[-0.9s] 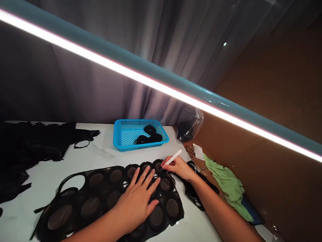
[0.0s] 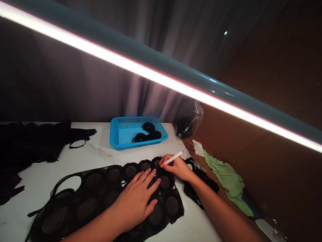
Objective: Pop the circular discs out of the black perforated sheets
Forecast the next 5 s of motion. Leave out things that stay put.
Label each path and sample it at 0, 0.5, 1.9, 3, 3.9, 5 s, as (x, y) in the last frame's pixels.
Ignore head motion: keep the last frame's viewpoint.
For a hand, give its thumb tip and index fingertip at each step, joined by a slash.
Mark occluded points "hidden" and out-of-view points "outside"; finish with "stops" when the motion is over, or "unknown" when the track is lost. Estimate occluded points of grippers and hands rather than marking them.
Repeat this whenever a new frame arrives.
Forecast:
silver tweezers: (173, 159) (172, 158) (198, 232) (177, 220) (182, 241) (200, 223)
left hand: (155, 200)/(162, 181) (154, 200)/(162, 181) (49, 228)/(36, 236) outside/(109, 222) outside/(154, 241) outside
right hand: (160, 166)/(164, 167) (160, 167)/(163, 167) (171, 229)/(174, 239) (161, 230)/(169, 237) (162, 238)/outside (177, 211)/(179, 222)

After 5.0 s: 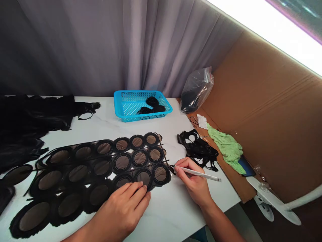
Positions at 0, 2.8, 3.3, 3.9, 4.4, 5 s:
silver tweezers: (196, 173) hidden hidden (175, 178) (159, 175) (161, 136)
ragged black perforated sheet: hidden hidden outside (57, 225) (94, 194) (91, 140)
crumpled black sheet: hidden outside outside outside (7, 238) (7, 238)
left hand: (139, 201)/(152, 196) outside outside outside/(133, 241) (37, 179)/(46, 169) (1, 137)/outside

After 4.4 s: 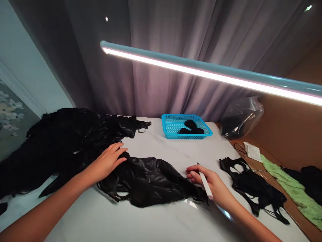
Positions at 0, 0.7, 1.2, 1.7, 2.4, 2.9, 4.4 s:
silver tweezers: (205, 184) (209, 148) (220, 193) (227, 198) (244, 203) (235, 212) (255, 189)
ragged black perforated sheet: (153, 180) (162, 140) (176, 167) (173, 167) (172, 167) (168, 181) (162, 173)
crumpled black sheet: (113, 186) (113, 186) (122, 172) (122, 170) (122, 164) stops
left hand: (128, 158)/(128, 155) (135, 130)/(127, 128) (132, 178)/(137, 173) unknown
right hand: (190, 171)/(186, 172) (194, 146)/(205, 145) (206, 188)/(213, 185) (214, 190)/(224, 195) (233, 188)/(240, 202) (225, 195)/(224, 203) (230, 175)/(223, 178)

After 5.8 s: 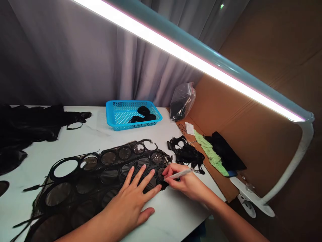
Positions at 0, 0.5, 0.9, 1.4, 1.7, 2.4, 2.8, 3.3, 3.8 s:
silver tweezers: (179, 174) (189, 149) (169, 152) (168, 152) (168, 154) (157, 156) (154, 159) (155, 166) (180, 135)
dark mesh disc: (162, 175) (179, 143) hidden hidden hidden hidden hidden hidden hidden
dark mesh disc: hidden hidden hidden hidden hidden (143, 165) (143, 165) (142, 167) (165, 139)
left hand: (151, 207)/(162, 187) (150, 213)/(162, 189) (152, 186)/(157, 166) (152, 187)/(157, 167) (151, 187)/(158, 167) (138, 195)/(145, 172) (135, 197)/(144, 175) stops
right hand: (167, 181)/(172, 183) (181, 146)/(179, 151) (157, 160)/(162, 161) (157, 161)/(162, 162) (157, 162)/(162, 163) (146, 163)/(148, 167) (143, 169)/(150, 170) (143, 172)/(144, 176) (171, 137)/(172, 140)

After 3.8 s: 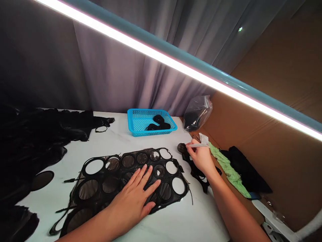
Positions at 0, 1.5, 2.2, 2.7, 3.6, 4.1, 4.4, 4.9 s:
silver tweezers: (198, 145) (172, 169) (166, 149) (165, 151) (199, 143) (196, 155) (153, 153) (152, 155)
left hand: (152, 202)/(162, 182) (152, 201)/(160, 181) (152, 181)/(154, 164) (150, 179)/(154, 164) (149, 179)/(153, 164) (139, 182)/(142, 165) (136, 186)/(141, 168) (136, 188)/(141, 169)
right hand: (188, 146)/(189, 150) (161, 176)/(164, 180) (158, 154)/(159, 157) (155, 158)/(158, 160) (191, 143)/(192, 148) (180, 155)/(183, 159) (140, 161)/(144, 163) (141, 163)/(145, 165)

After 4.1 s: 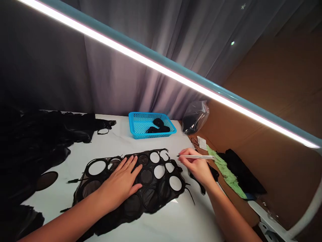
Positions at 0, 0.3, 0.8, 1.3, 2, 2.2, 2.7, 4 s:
silver tweezers: (195, 157) (155, 155) (154, 157) (166, 141) (140, 159) (141, 159) (140, 159) (126, 162)
dark mesh disc: (143, 160) (143, 160) (143, 163) (158, 141) hidden hidden hidden hidden
left hand: (141, 184)/(144, 166) (138, 188)/(143, 170) (138, 189)/(143, 170) (137, 190)/(140, 170) (125, 196)/(129, 175) (125, 196)/(129, 175) (125, 196)/(128, 176) (110, 209)/(115, 188)
right hand: (181, 157)/(183, 160) (142, 162)/(146, 164) (143, 165)/(147, 166) (157, 143)/(157, 146) (129, 170)/(131, 171) (129, 169)/(131, 171) (129, 169)/(132, 171) (112, 174)/(118, 175)

